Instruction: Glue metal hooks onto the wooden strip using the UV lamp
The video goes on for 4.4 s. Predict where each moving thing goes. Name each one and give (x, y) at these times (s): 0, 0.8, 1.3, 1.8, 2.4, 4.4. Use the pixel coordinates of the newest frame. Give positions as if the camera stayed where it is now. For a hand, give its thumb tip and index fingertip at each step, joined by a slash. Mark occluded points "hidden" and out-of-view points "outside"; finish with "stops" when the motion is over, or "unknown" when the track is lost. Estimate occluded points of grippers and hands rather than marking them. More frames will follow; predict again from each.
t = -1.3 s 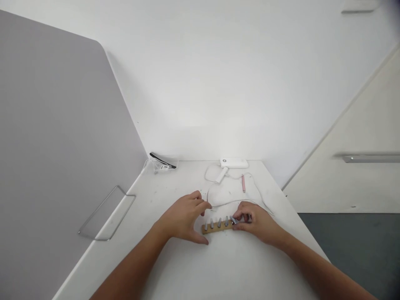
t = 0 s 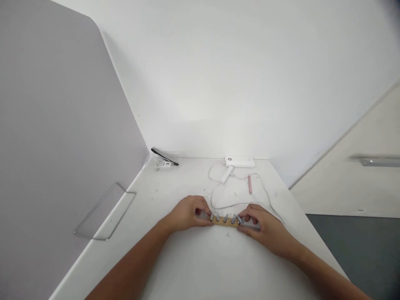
small metal hook peg: (211, 217) (208, 212) (205, 210) (204, 207) (206, 208) (197, 187)
left hand: (213, 227)/(212, 219) (211, 217)/(210, 215) (206, 213)/(203, 209) (206, 213)/(203, 208) (209, 216)/(202, 212) (198, 188)/(196, 188)
right hand: (241, 228)/(240, 221) (240, 228)/(239, 221) (250, 232)/(245, 217) (282, 189)/(291, 174) (274, 193)/(282, 182) (221, 178)/(228, 181)

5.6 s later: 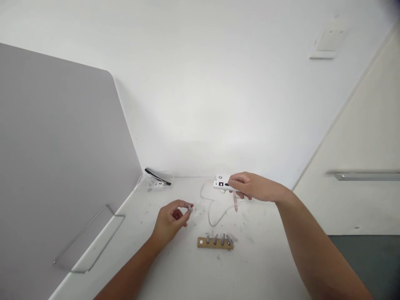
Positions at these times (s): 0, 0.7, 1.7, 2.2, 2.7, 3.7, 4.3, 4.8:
small metal hook peg: (191, 208) (196, 214) (197, 213) (199, 216) stops
white handheld UV lamp: (227, 185) (216, 200) (215, 198) (210, 192) (207, 199) (208, 202) (208, 202) (211, 212)
left hand: (191, 211)/(190, 210) (196, 216)/(197, 215) (200, 216)/(197, 216) (202, 218)/(199, 217) stops
right hand: (228, 183)/(236, 195) (220, 204)/(226, 206) (213, 197)/(217, 196) (207, 193)/(211, 192) (203, 200)/(206, 198) (205, 203)/(206, 201) (204, 202)/(207, 201) (206, 212)/(209, 211)

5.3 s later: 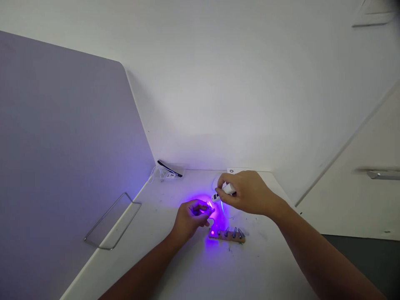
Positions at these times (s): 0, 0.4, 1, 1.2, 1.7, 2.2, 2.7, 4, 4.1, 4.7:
white handheld UV lamp: (224, 192) (220, 191) (221, 200) (222, 191) (220, 198) (226, 203) (223, 191) stops
right hand: (219, 193)/(221, 192) (214, 190)/(218, 189) (215, 199)/(219, 198) (216, 190)/(220, 190) (214, 198)/(218, 197) (223, 202)/(223, 202) (219, 191)/(221, 190) stops

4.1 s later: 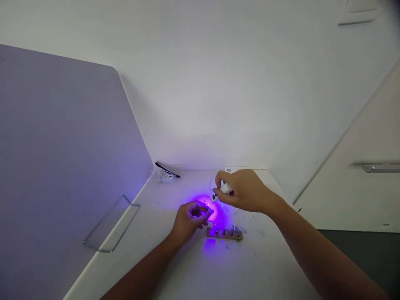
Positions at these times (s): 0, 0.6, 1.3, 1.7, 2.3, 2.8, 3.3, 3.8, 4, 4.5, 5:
white handheld UV lamp: (222, 192) (220, 191) (222, 197) (225, 197) (225, 200) (225, 200) (225, 194) (223, 193) (225, 203) (227, 205) (225, 207)
left hand: (213, 214)/(210, 212) (214, 214)/(211, 213) (214, 214)/(212, 215) (215, 217)/(215, 215) (214, 219)/(215, 215) (216, 219)/(214, 217) (217, 221)/(217, 217) (218, 220)/(216, 216) (215, 221)/(214, 217) stops
right hand: (217, 193)/(220, 189) (216, 191)/(219, 187) (218, 197)/(220, 195) (223, 196)/(224, 194) (221, 198)/(223, 197) (222, 196)/(223, 195) (222, 192)/(224, 192) (219, 190)/(223, 193) (221, 201)/(224, 203) (223, 204)/(225, 204) (221, 207)/(221, 202)

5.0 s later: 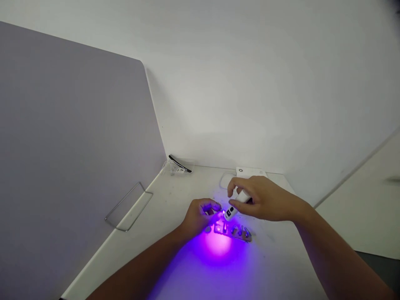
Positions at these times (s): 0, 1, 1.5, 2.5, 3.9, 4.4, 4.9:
white handheld UV lamp: (237, 204) (236, 189) (237, 199) (238, 196) (238, 198) (235, 201) (233, 189)
right hand: (233, 203)/(233, 198) (232, 189)/(237, 189) (233, 195)/(238, 196) (235, 193)/(239, 192) (236, 194)/(238, 193) (233, 198)/(232, 194) (230, 189)/(232, 186)

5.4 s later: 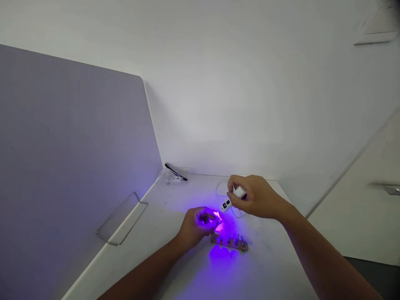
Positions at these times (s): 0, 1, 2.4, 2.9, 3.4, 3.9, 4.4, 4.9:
small metal hook peg: (217, 217) (218, 218) (219, 220) (218, 220) (219, 220) (221, 221) (225, 230) (225, 229)
white handheld UV lamp: (233, 198) (229, 200) (236, 206) (233, 208) (236, 206) (240, 207) stops
left hand: (222, 222)/(220, 221) (221, 224)/(217, 223) (221, 224)/(220, 221) (221, 224)/(218, 223) (221, 224)/(220, 222) (225, 224)/(220, 226) (227, 237)/(231, 235) (226, 239)/(229, 234)
right hand: (230, 195)/(233, 196) (227, 200)/(228, 199) (232, 201)/(227, 193) (231, 205)/(227, 200) (233, 201)/(232, 199) stops

